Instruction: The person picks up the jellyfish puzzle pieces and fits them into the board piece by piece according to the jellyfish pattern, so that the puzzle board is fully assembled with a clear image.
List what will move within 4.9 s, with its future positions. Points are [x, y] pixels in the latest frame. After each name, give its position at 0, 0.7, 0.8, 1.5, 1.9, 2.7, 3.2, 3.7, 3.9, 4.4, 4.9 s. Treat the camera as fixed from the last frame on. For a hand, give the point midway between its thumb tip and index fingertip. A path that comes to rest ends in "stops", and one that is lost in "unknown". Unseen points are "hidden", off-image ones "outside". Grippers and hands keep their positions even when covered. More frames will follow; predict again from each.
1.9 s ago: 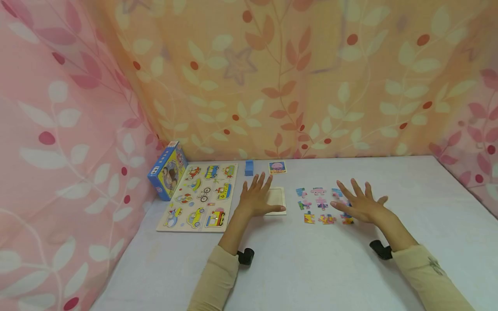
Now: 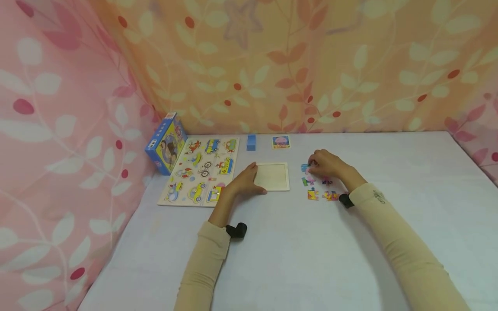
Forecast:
blue corner puzzle piece: [306, 168] [270, 169] [267, 168] stops
pink puzzle piece with thin blue edge: [323, 168] [323, 168] [323, 168] [323, 168] [323, 168] [323, 168] [324, 167] [323, 166] [322, 166] [313, 162] [275, 167]
right hand: [308, 168] [273, 170] [271, 170] [265, 169] [266, 169] [329, 163] [328, 167] [327, 167] [326, 168] [317, 164] [280, 167]

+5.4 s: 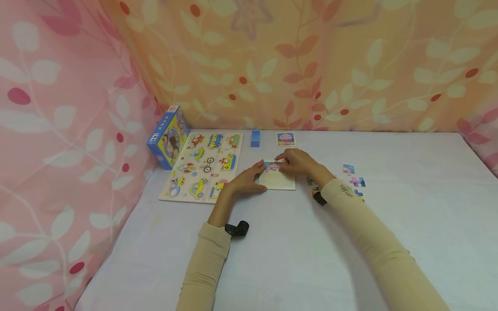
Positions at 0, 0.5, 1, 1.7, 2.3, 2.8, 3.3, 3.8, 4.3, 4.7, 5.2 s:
blue and pink corner puzzle piece: [349, 168] [349, 168] [349, 168] [349, 168] [349, 168] [350, 169] [327, 163] [288, 166] stops
right hand: [278, 166] [276, 168] [276, 167] [324, 152] [355, 168] [352, 169] [329, 163] [291, 166] [286, 166] stops

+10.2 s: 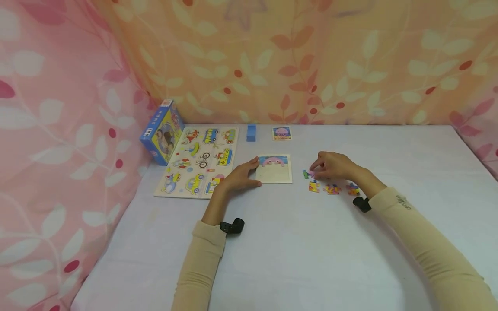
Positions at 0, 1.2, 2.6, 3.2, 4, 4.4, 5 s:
green and pink puzzle piece: [309, 175] [264, 167] stops
right hand: [312, 174] [267, 169] [263, 168] [264, 165] [263, 166] [299, 156] [329, 173]

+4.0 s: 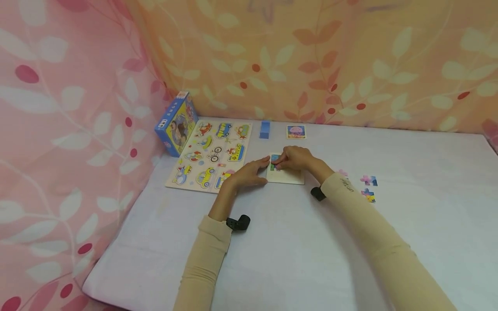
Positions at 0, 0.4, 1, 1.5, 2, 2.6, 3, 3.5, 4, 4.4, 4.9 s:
pink puzzle piece with dark blue bits: hidden [342, 176] [342, 176] [343, 175] [311, 165] [286, 166] stops
right hand: [275, 165] [314, 157] [344, 176] [346, 177] [316, 166] [290, 167] [287, 166] [285, 168] [284, 170] [293, 164] [362, 170]

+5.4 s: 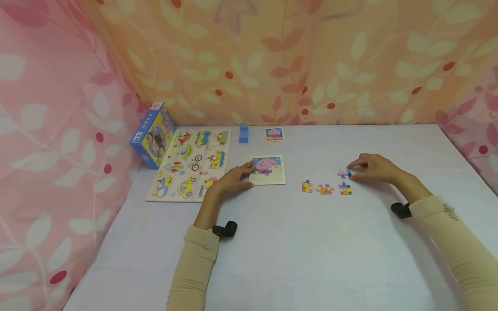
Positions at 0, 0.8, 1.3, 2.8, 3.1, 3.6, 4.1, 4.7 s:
pink and blue edge puzzle piece: [345, 174] [323, 162] [277, 168] stops
right hand: [350, 175] [328, 165] [282, 170] [275, 169] [274, 168] [295, 166] [314, 189] [308, 188]

